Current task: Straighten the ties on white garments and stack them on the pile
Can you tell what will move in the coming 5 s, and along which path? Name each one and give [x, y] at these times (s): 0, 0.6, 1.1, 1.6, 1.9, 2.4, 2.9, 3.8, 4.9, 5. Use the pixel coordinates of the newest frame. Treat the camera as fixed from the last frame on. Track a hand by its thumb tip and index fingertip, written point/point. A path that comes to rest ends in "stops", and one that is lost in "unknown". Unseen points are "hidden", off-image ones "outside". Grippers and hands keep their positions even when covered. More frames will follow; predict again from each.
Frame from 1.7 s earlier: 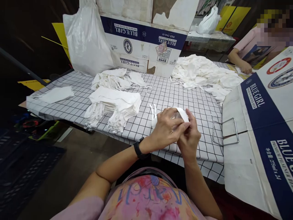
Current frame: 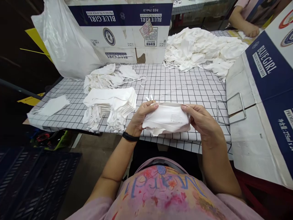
white strappy camisole: [167, 119] [165, 120] [165, 121] [166, 120] [166, 120] [168, 120] [171, 118] [169, 121] [169, 127] [170, 127]
left hand: [159, 104]/[154, 109] [159, 105]/[153, 111] [159, 106]/[154, 111] [159, 106]/[154, 111] [160, 105]/[154, 111] [163, 106]/[155, 111] [165, 105]/[159, 109] [160, 103]/[164, 101] [170, 99]/[172, 102] [171, 99]/[172, 103]
right hand: [180, 105]/[180, 116] [180, 107]/[182, 118] [180, 108]/[181, 118] [180, 107]/[181, 117] [180, 107]/[179, 116] [182, 106]/[181, 116] [186, 105]/[182, 113] [170, 121]/[170, 110] [179, 111]/[178, 107] [179, 111]/[179, 107]

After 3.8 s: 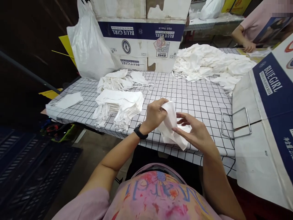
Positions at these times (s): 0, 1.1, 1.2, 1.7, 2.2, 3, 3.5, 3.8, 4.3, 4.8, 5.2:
white strappy camisole: [172, 125] [172, 132] [172, 133] [172, 133] [181, 108] [189, 107] [182, 118] [172, 118] [173, 119] [168, 116] [166, 114]
left hand: [165, 108]/[170, 106] [175, 105]/[177, 109] [176, 106]/[177, 110] [179, 105]/[180, 109] [162, 105]/[161, 106] [147, 93]/[148, 90] [175, 111]/[175, 111] [157, 120]/[154, 118] [161, 115]/[161, 116] [161, 102]/[157, 105] [160, 100]/[157, 103]
right hand: [174, 126]/[174, 116] [183, 118]/[182, 114] [183, 118]/[183, 114] [183, 115]/[185, 110] [216, 93]/[212, 84] [222, 90]/[215, 84] [167, 116]/[165, 106] [181, 118]/[179, 116] [190, 114]/[189, 113] [186, 115]/[186, 116] [181, 106]/[181, 109]

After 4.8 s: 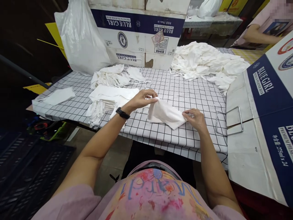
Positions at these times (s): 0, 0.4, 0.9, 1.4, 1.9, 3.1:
white strappy camisole: [166, 114] [164, 112] [165, 110] [168, 106] [174, 94] [164, 83]
left hand: [159, 100]/[154, 103] [159, 98]/[155, 100] [147, 88]/[141, 91] [146, 89]/[140, 92] [136, 88]/[132, 89] [122, 59]/[121, 55]
right hand: [183, 113]/[182, 114] [179, 105]/[178, 107] [185, 106]/[186, 109] [193, 101]/[194, 103] [221, 72]/[219, 76] [197, 79]/[204, 83]

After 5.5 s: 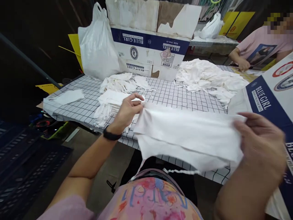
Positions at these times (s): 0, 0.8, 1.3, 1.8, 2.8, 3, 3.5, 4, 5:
white strappy camisole: [188, 137] [173, 118] [174, 118] [173, 119] [174, 118] [175, 119] [176, 118] [175, 118] [170, 115]
left hand: [145, 108]/[143, 100] [154, 108]/[156, 104] [170, 126]/[175, 119] [191, 154]/[197, 144] [190, 148]/[196, 141] [191, 145]/[197, 142] [199, 167]/[204, 170] [201, 156]/[196, 160] [180, 122]/[179, 124]

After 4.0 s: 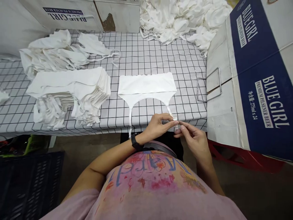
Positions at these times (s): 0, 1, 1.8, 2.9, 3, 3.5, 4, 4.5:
left hand: [180, 122]/[176, 126] [157, 91]/[156, 93] [160, 90]/[159, 90] [157, 90]/[158, 92] stops
right hand: [179, 125]/[176, 121] [167, 96]/[166, 100] [162, 95]/[163, 93] [159, 87]/[159, 90] [159, 87]/[159, 90] stops

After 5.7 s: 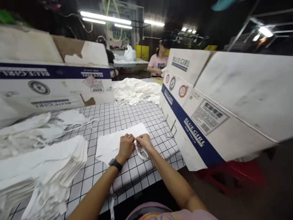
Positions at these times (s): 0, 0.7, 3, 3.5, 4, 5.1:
white strappy camisole: [120, 144] [122, 143] [113, 151] [113, 151] [113, 151] [121, 144]
bundle of white garments: hidden [249, 67] hidden outside [21, 121] [9, 143]
right hand: [133, 137]/[134, 140] [136, 147]/[137, 145] unknown

